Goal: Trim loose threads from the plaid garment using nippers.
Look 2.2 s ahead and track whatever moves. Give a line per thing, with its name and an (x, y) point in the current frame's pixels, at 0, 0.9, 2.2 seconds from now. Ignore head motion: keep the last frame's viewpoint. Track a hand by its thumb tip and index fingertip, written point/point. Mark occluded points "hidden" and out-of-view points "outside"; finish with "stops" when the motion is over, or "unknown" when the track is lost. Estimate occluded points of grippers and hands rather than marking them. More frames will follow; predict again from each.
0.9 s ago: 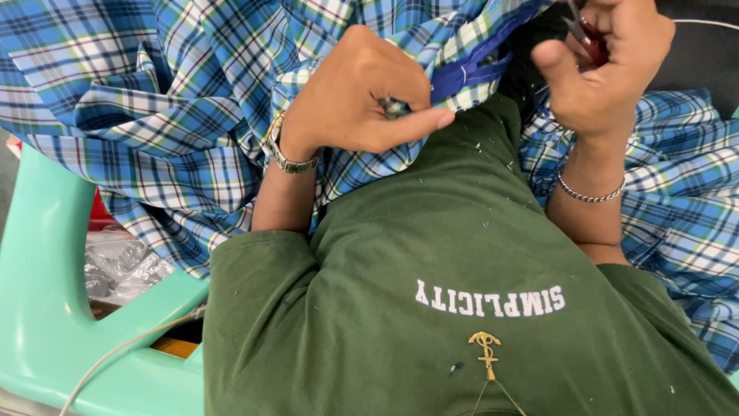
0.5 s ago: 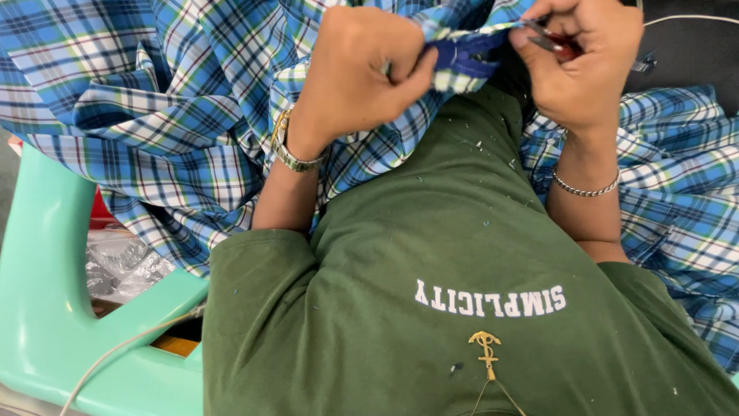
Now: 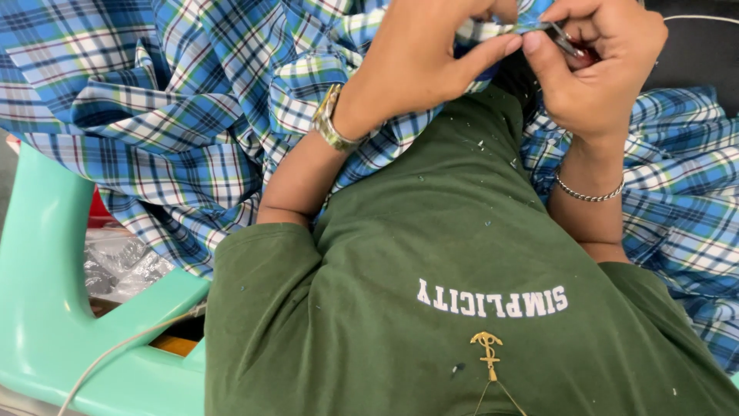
blue plaid garment: (303, 79) (301, 86) (290, 92)
red-handled thread nippers: (570, 46) (543, 41) (530, 42)
left hand: (517, 38)/(505, 23) (498, 47)/(502, 38) (469, 52)/(474, 53)
right hand: (534, 42)/(542, 28) (527, 70)/(539, 30) (515, 69)/(523, 31)

